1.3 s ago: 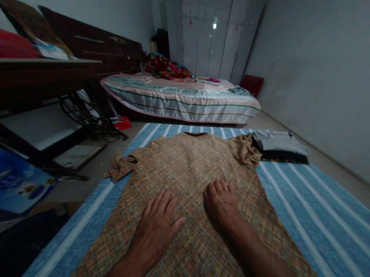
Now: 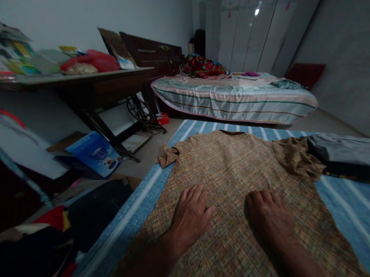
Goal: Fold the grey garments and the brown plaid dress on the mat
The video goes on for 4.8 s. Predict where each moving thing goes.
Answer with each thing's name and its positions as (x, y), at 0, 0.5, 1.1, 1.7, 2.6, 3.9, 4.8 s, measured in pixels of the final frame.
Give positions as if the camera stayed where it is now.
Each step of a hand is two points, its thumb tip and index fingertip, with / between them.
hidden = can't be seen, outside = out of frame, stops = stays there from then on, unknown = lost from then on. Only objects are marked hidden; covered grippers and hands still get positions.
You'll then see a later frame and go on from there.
left hand: (211, 207)/(209, 194) (214, 209)/(209, 191) (212, 197)/(209, 181) (204, 191)/(203, 175) (202, 185)/(200, 171) stops
right hand: (251, 199)/(254, 203) (250, 200)/(253, 204) (252, 202)/(253, 206) (253, 203)/(253, 208) (252, 191)/(251, 194) (248, 191)/(253, 188) (249, 192)/(253, 190)

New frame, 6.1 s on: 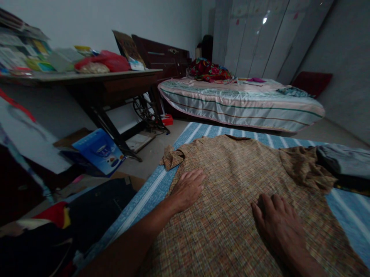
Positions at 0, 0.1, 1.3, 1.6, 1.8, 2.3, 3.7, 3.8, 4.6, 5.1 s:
left hand: (201, 187)/(205, 177) (200, 187)/(205, 177) (219, 193)/(214, 176) (221, 192)/(214, 176) (219, 194)/(214, 176) (213, 259)/(210, 222) outside/(191, 265) outside/(195, 273) outside/(192, 276) outside
right hand: (255, 204)/(261, 204) (255, 204)/(261, 203) (257, 205)/(266, 205) (257, 205)/(266, 205) (257, 205)/(266, 206) (259, 206)/(267, 206) (263, 209)/(268, 203) (271, 219)/(273, 210) outside outside

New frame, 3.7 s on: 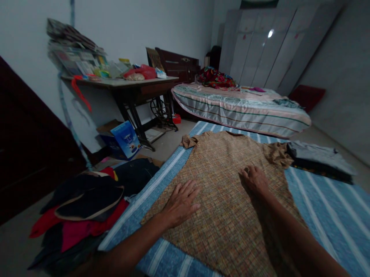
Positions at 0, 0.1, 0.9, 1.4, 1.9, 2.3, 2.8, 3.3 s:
left hand: (198, 207)/(201, 190) (199, 209)/(202, 192) (197, 207)/(200, 195) (196, 207)/(200, 198) (204, 204)/(206, 192) (212, 194)/(210, 181) (215, 191)/(211, 176) (216, 190)/(209, 175)
right hand: (243, 171)/(247, 170) (247, 175)/(249, 173) (261, 210)/(259, 201) (267, 223)/(263, 213) (267, 225)/(263, 215) stops

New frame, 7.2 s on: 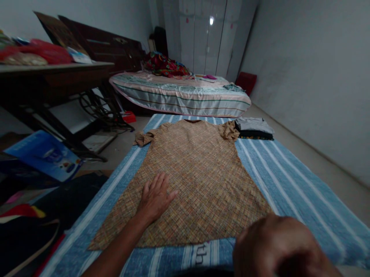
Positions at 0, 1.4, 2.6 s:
left hand: (174, 191)/(168, 178) (169, 214)/(166, 195) (168, 212)/(165, 194)
right hand: outside/(239, 275) (225, 223)/(229, 204) (224, 221)/(228, 203)

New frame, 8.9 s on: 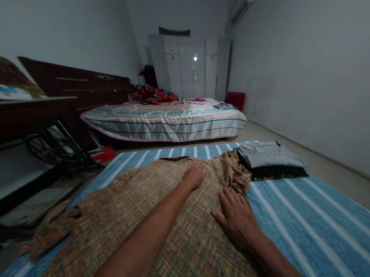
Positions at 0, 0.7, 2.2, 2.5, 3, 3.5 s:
left hand: (206, 170)/(204, 169) (208, 170)/(206, 167) (236, 163)/(230, 164) (243, 173)/(234, 164) (233, 167)/(231, 167) (223, 165)/(222, 168)
right hand: (213, 211)/(219, 193) (214, 210)/(219, 192) (213, 209)/(218, 189) (220, 207)/(217, 192) (216, 208)/(217, 191) (226, 197)/(223, 194)

